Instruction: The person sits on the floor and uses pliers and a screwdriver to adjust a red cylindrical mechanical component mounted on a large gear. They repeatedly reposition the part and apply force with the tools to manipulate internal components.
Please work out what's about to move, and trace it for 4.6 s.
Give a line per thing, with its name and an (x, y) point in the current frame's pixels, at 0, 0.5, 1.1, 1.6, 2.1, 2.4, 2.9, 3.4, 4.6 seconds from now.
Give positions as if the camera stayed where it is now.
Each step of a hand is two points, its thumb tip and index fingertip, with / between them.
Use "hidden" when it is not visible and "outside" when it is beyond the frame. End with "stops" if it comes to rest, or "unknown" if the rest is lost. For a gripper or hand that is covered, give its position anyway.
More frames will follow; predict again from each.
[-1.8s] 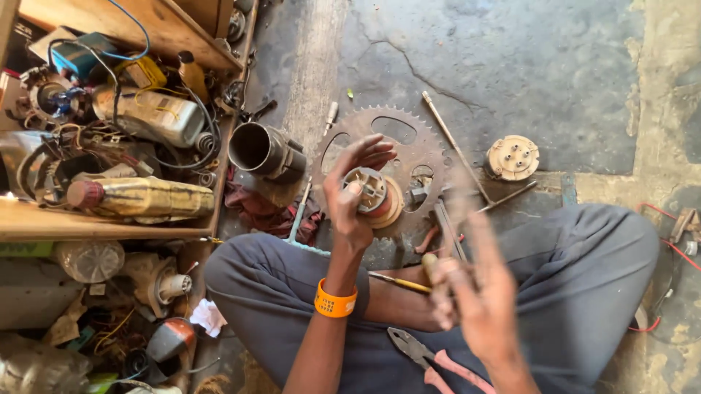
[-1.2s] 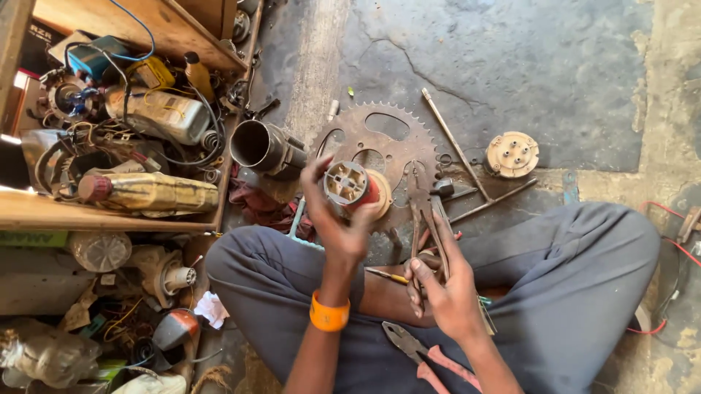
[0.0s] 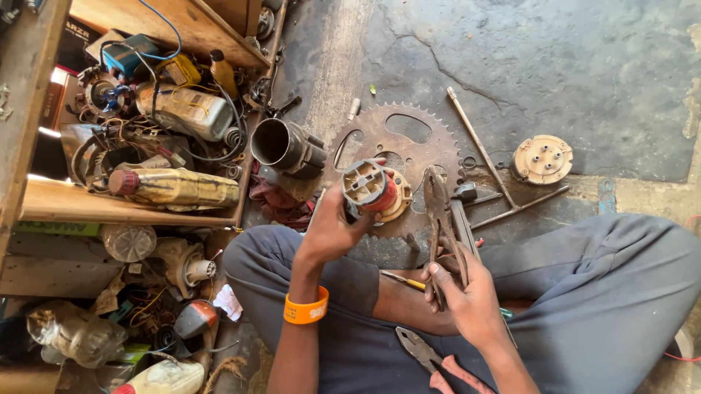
red cylindrical motor component with metal flange: (376, 190) (371, 190) (370, 180) (370, 182) (351, 206) (351, 206) (361, 209) (333, 218) (354, 208)
large rusty bare-metal pliers: (441, 227) (438, 226) (440, 224) (441, 226) (443, 225) (444, 227) (438, 232) (400, 252) (428, 222)
left hand: (381, 214)/(379, 167) (401, 196)/(359, 173) (393, 203)/(363, 163) (389, 205)/(371, 168) (254, 149)/(272, 70) (427, 99)/(395, 21) (390, 107)/(379, 140) (372, 107)/(361, 153) (359, 160)/(381, 109)
right hand: (435, 266)/(432, 241) (431, 267)/(430, 242) (430, 267)/(432, 240) (430, 268)/(429, 248) (429, 269)/(429, 249) (432, 271)/(428, 255) (429, 277)/(446, 223) (396, 278)/(418, 214) (408, 279)/(420, 230)

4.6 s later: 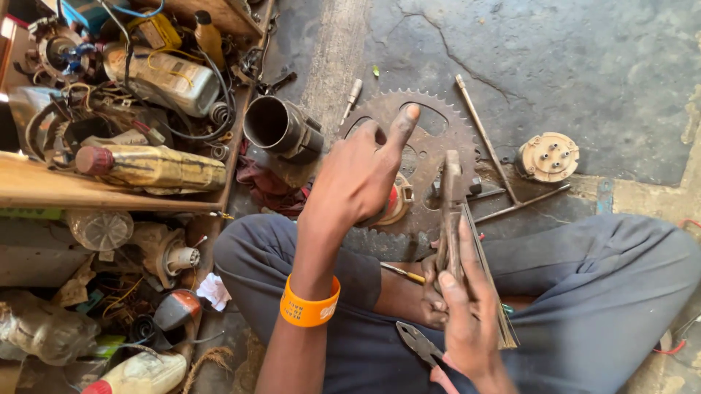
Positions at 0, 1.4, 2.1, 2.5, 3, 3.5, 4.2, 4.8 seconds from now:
red cylindrical motor component with metal flange: (388, 200) (378, 198) (367, 196) (367, 171) (352, 156) (329, 163) (344, 272) (481, 305)
large rusty bare-metal pliers: (451, 217) (407, 223) (449, 184) (441, 175) stops
left hand: (386, 150)/(415, 97) (392, 127)/(394, 100) (381, 213)/(358, 158) (366, 171)/(386, 136) (325, 141)/(376, 126) (327, 133)/(376, 128) (361, 218)/(408, 174) outside/(392, 259)
right hand: (432, 274)/(440, 224) (428, 260)/(428, 218) (451, 230)/(471, 175) (517, 191)/(485, 187) (512, 193)/(488, 192) (489, 213)/(515, 185) (360, 319)/(397, 203) (506, 269)/(485, 218)

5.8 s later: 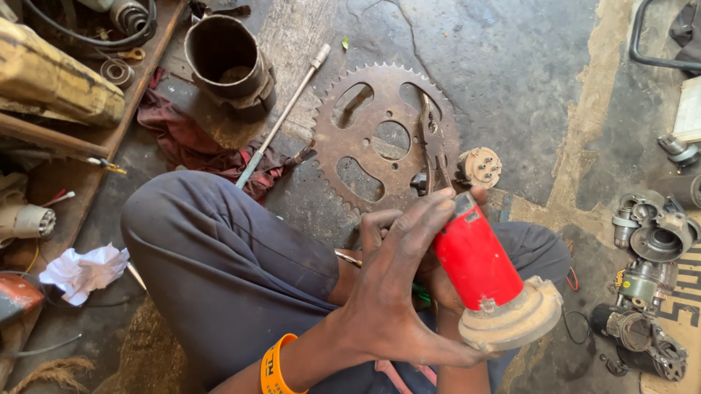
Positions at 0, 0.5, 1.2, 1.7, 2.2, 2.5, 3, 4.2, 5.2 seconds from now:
red cylindrical motor component with metal flange: (483, 266) (477, 262) (499, 284) (497, 266) (458, 242) (423, 189) (414, 156) (404, 116) (406, 115)
left hand: (480, 358)/(435, 213) (478, 350)/(438, 215) (458, 375)/(445, 211) (474, 365)/(437, 202) (465, 318)/(425, 189) (435, 244)/(414, 124) (425, 205)/(407, 84) (418, 174)/(402, 49) (419, 171)/(373, 55)
right hand: (466, 245)/(448, 203) (465, 244)/(450, 203) (532, 244)/(530, 200) (518, 235)/(517, 197) (503, 244)/(488, 180) (502, 245)/(494, 191) (517, 219)/(511, 195) (497, 215)/(491, 200) (475, 214)/(486, 190)

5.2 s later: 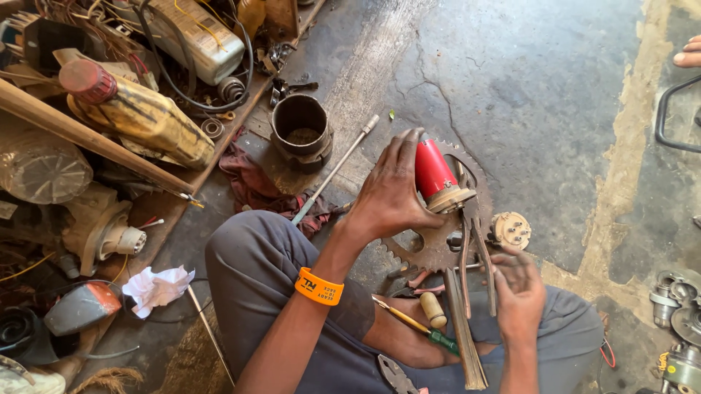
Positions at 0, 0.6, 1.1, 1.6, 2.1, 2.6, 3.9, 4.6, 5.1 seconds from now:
large rusty bare-metal pliers: (474, 241) (476, 236) (561, 169) (529, 143) (506, 149) (509, 153) (531, 155) (516, 153) (529, 156)
left hand: (443, 223)/(413, 127) (438, 222)/(437, 123) (443, 225)/(433, 124) (445, 223)/(432, 124) (446, 223)/(438, 127) (447, 224)/(437, 126) (445, 222)/(433, 122) stops
right hand: (492, 268)/(503, 248) (459, 294)/(459, 268) outside/(673, 145) (671, 42)/(622, 96) (619, 58)/(596, 105) (607, 78)/(584, 108) (656, 82)/(635, 107) (608, 98)/(596, 122) (655, 98)/(633, 127)

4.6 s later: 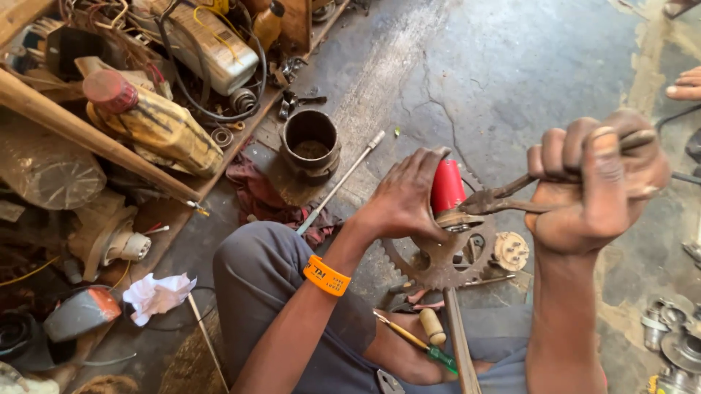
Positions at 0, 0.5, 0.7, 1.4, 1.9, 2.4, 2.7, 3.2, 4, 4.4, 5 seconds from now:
large rusty bare-metal pliers: (528, 194) (542, 199) (528, 193) (573, 189) (531, 193) (534, 209) (542, 198) (532, 198) (526, 292) (469, 281) (485, 295)
left hand: (447, 246)/(441, 147) (444, 246)/(438, 146) (445, 249)/(440, 148) (441, 246)/(439, 150) (442, 248)/(440, 147) (444, 250)/(436, 148) (443, 249)/(438, 148) (444, 245)/(437, 146) (440, 242)/(430, 142) (454, 231)/(442, 137) (437, 236)/(444, 141)
right hand: (623, 151)/(608, 171) (671, 159)/(645, 181) (638, 150)/(619, 174) (697, 162)/(660, 186) (651, 153)/(625, 181) (627, 175)/(607, 200) (656, 170)/(628, 197) (617, 149)/(597, 182) (633, 263)/(607, 283) (526, 230)/(512, 244) (552, 244)/(539, 262)

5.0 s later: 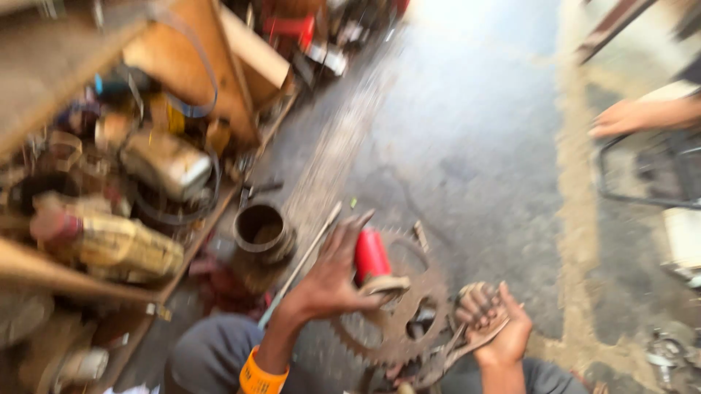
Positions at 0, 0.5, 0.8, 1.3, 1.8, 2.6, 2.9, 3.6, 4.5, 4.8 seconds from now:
red cylindrical motor component with metal flange: (373, 260) (371, 266) (364, 278) (362, 269) (380, 259) (405, 266) (406, 278) (390, 263) stops
large rusty bare-metal pliers: (458, 348) outside outside outside outside outside outside outside (436, 257) (419, 248)
left hand: (382, 304)/(369, 211) (375, 307)/(365, 217) (368, 320)/(363, 235) (377, 310)/(357, 233) (407, 305)/(375, 235) (410, 312)/(409, 213) (386, 298)/(401, 236) (408, 303)/(388, 227) (410, 300)/(382, 240) (411, 303)/(384, 240)
right hand: (506, 281)/(499, 302) (506, 341)/(500, 365) (487, 353)/(485, 376) (475, 343)/(475, 367) (470, 339)/(471, 362) (465, 342)/(467, 365) (464, 342)/(466, 366) (483, 342)/(469, 362) (489, 201)/(495, 229) (480, 206)/(470, 225)

